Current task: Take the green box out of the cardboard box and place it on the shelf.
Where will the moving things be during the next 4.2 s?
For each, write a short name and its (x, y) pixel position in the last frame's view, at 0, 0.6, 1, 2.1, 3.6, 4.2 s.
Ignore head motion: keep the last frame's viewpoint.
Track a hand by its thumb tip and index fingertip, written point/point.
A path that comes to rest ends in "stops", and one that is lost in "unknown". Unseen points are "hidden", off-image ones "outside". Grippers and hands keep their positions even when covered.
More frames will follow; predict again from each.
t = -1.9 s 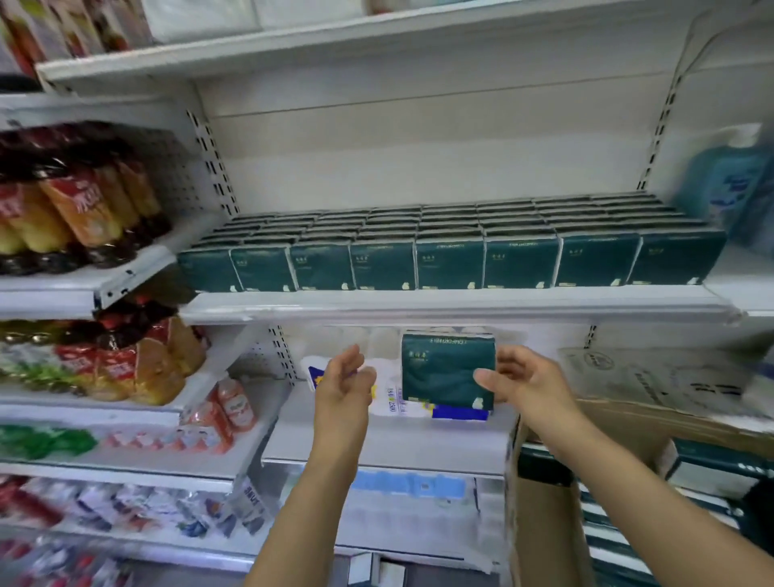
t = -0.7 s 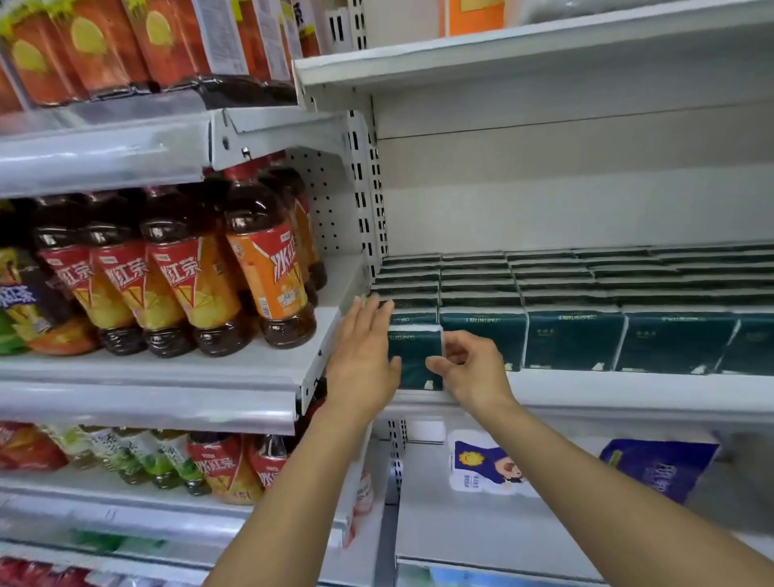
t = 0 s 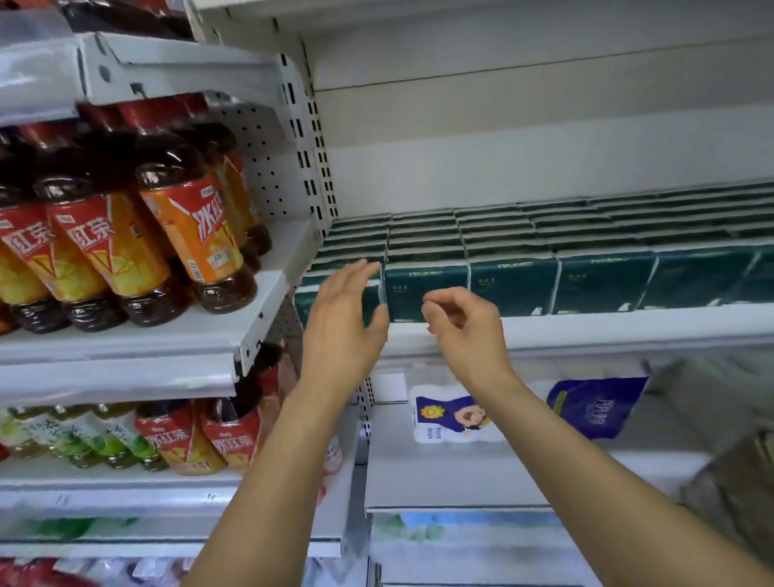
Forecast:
green tissue pack: hidden hidden outside outside (642, 359) (442, 313)
left hand: (383, 303)/(374, 257) (734, 438)/(744, 423) outside outside (572, 357)/(551, 315) (379, 318)/(367, 266)
right hand: (428, 305)/(421, 299) outside outside outside (678, 360)/(679, 345) (474, 309)/(481, 303)

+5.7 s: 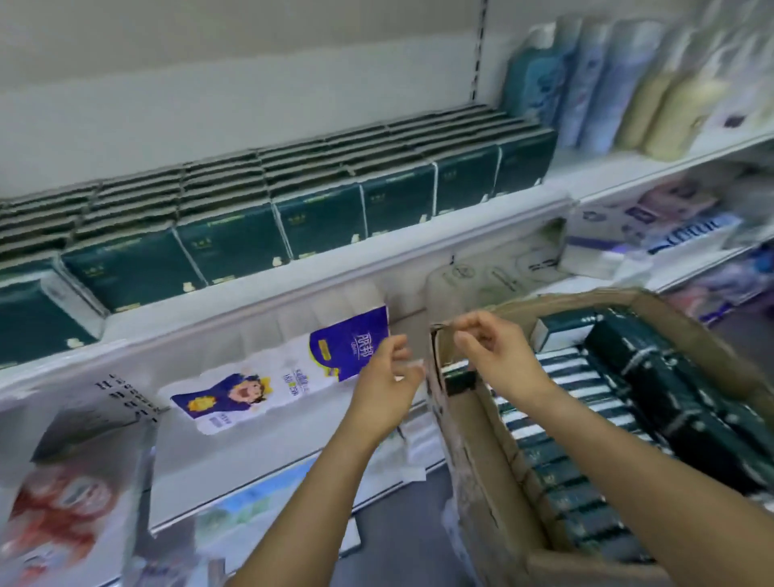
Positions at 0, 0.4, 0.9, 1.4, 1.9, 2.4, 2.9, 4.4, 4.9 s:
green tissue pack: (535, 430) (535, 430) (532, 436) (529, 423) (505, 377) (437, 337) (218, 265) (139, 287) (139, 287)
left hand: (420, 366)/(408, 339) (472, 407)/(436, 371) (469, 405)/(442, 370) (464, 409)/(444, 377) (460, 408)/(437, 378) (380, 357)/(374, 333) (78, 312)/(55, 265) (345, 341)/(352, 323) (480, 434)/(456, 391)
right hand: (457, 335)/(454, 332) (533, 382)/(534, 384) (557, 429)/(534, 410) (539, 402)/(535, 394) (525, 353)/(517, 347) (462, 317)/(455, 303) (226, 250)/(216, 225) (380, 315)/(369, 307) (532, 396)/(524, 393)

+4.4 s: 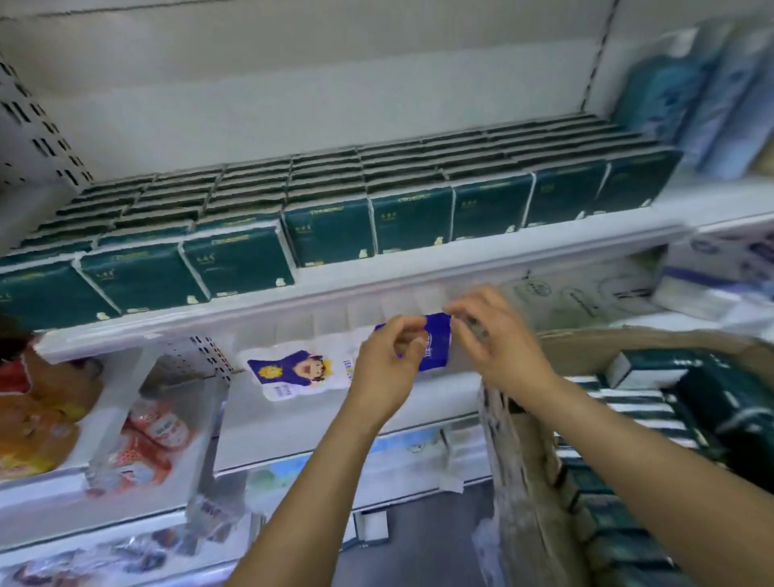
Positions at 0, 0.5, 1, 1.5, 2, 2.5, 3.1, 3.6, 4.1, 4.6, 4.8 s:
green tissue pack: (595, 484) (595, 484) (605, 491) (603, 431) (583, 399) (493, 352) (354, 236) (332, 247) stops
left hand: (417, 340)/(427, 323) (539, 461)/(517, 411) (534, 464)/(513, 415) (531, 455)/(518, 416) (578, 423)/(562, 389) (474, 355)/(446, 322) (277, 253)/(252, 203) (285, 259)/(260, 210) (395, 296)/(401, 263) (551, 429)/(514, 392) (544, 458)/(518, 418)
right hand: (456, 321)/(446, 310) (604, 434)/(594, 429) (639, 489)/(620, 472) (631, 422)/(628, 419) (628, 362)/(576, 409) (530, 346)/(511, 341) (382, 249)/(388, 235) (361, 250)/(375, 262) (452, 269)/(453, 261) (608, 391)/(606, 386) (627, 468)/(622, 458)

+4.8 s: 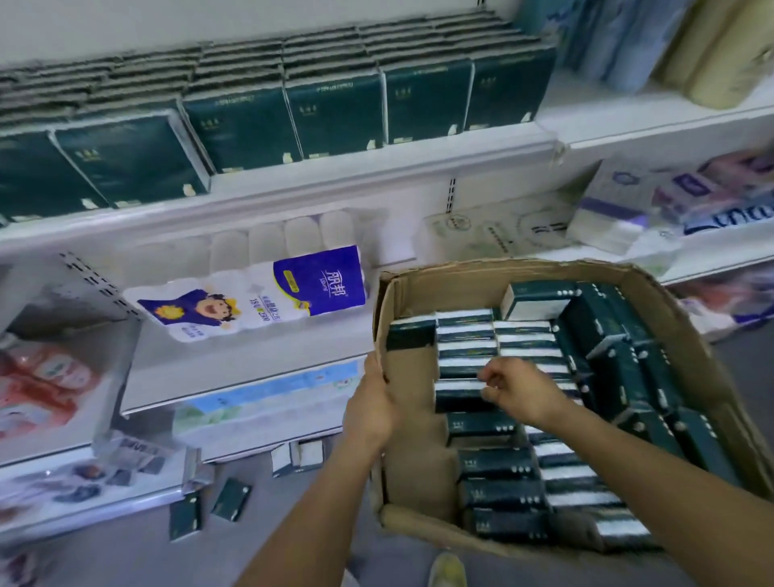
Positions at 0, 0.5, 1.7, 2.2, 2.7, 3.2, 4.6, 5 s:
green tissue pack: (481, 425) (478, 426) (347, 248) (244, 132) (238, 144) stops
green tissue pack: (466, 395) (466, 395) (466, 395) (466, 395) (466, 395) (466, 395) (460, 390) (460, 364)
left hand: (397, 384)/(381, 348) (399, 378)/(384, 356) (301, 271)/(290, 242) (154, 174)/(135, 113) (160, 173)/(135, 102) (268, 206)/(272, 162) (397, 382)/(398, 358) (401, 377)/(399, 355)
right hand: (481, 391)/(480, 382) (493, 422)/(483, 400) (380, 227)/(377, 221) (275, 118)/(281, 89) (267, 122)/(284, 106) (325, 164)/(327, 152) (484, 373)/(477, 364) (489, 347)/(480, 335)

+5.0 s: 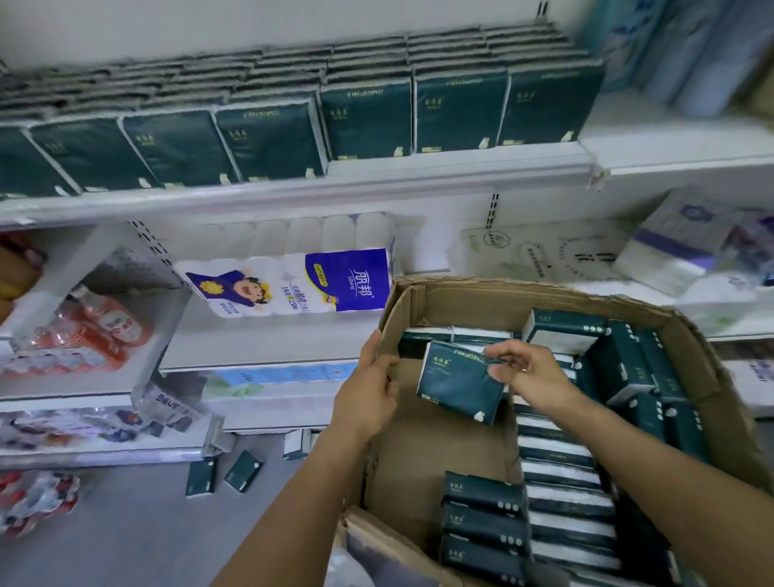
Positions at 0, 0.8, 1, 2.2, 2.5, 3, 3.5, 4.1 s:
green tissue pack: (461, 381) (375, 113) (372, 123) (364, 131) stops
green tissue pack: (474, 390) (474, 390) (474, 390) (474, 390) (472, 391) (464, 400) (468, 363) (483, 109)
left hand: (395, 381)/(399, 360) (278, 155)/(288, 99) (273, 149)/(284, 94) (386, 341)/(389, 307) (395, 359)/(395, 308) (398, 359)/(395, 310) (390, 364)/(393, 309) (382, 162)/(392, 131)
right hand: (491, 369)/(485, 354) (420, 100)/(408, 79) (405, 102)/(391, 87) (466, 322)/(463, 313) (484, 398)/(484, 373) (483, 379)/(482, 381) (490, 346)/(490, 346) (533, 92)/(529, 86)

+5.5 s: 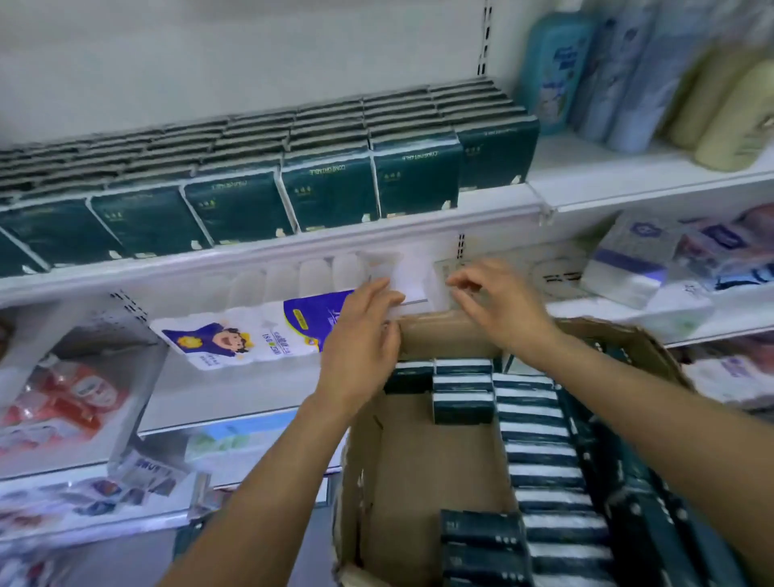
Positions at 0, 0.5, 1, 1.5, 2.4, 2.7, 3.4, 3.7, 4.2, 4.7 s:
green tissue pack: (480, 528) (482, 533) (466, 499) (450, 417) (546, 166) (514, 164) (505, 168) stops
green tissue pack: (485, 563) (485, 563) (485, 563) (485, 563) (485, 563) (485, 563) (485, 563) (485, 563) (485, 563) (458, 532)
left hand: (389, 322)/(400, 295) (383, 458)/(383, 421) (383, 459)/(383, 418) (414, 393)/(411, 395) (462, 193)/(452, 143) (448, 188)/(432, 132) (452, 214)/(449, 169) (429, 331)/(426, 289) (382, 467)/(380, 417) (382, 465)/(379, 423)
right hand: (455, 290)/(450, 285) (494, 524)/(476, 501) (488, 498)/(482, 481) (480, 449)/(469, 422) (573, 167)/(583, 144) (541, 156)/(543, 136) (549, 191)/(558, 167) (502, 313)/(495, 305) (483, 543)/(473, 541) (477, 509)/(476, 502)

